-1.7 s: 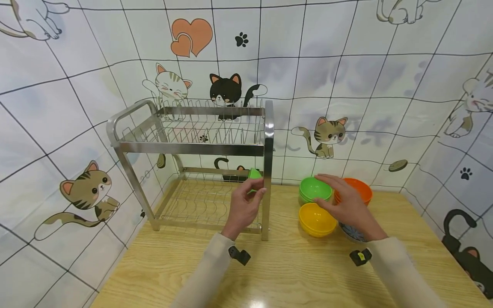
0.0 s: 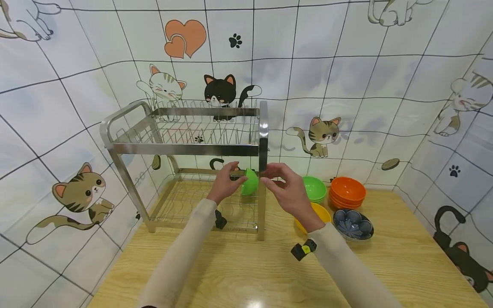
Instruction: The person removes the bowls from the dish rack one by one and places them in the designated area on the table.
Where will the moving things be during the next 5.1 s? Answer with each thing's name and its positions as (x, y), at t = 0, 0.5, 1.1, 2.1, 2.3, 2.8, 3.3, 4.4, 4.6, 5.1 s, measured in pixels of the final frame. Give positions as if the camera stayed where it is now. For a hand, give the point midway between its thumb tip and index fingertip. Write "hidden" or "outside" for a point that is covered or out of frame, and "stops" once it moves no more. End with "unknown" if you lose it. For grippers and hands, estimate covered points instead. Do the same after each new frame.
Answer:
green plastic bowl: (250, 181) (250, 181) (251, 182) (250, 178) (250, 177) (248, 175) (243, 175) (224, 192) (226, 198) (241, 214)
left hand: (246, 170) (249, 177) (250, 181) (247, 176) (247, 176) (245, 177) (243, 181) (227, 206) (229, 215) (240, 229)
right hand: (267, 174) (267, 174) (266, 175) (265, 176) (265, 176) (266, 177) (266, 177) (269, 181) (271, 187) (275, 208)

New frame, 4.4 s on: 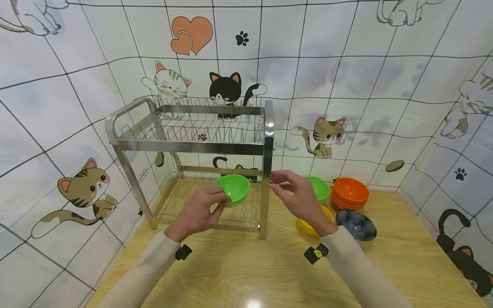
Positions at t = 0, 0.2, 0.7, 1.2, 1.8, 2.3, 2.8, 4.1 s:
green plastic bowl: (233, 190) (235, 196) (250, 210) (267, 218) (279, 221) (286, 216) (295, 203) (312, 178)
left hand: (231, 205) (233, 213) (244, 228) (259, 238) (270, 237) (277, 228) (267, 194) (270, 173)
right hand: (273, 181) (275, 186) (279, 207) (285, 242) (297, 244) (305, 238) (310, 225) (321, 190)

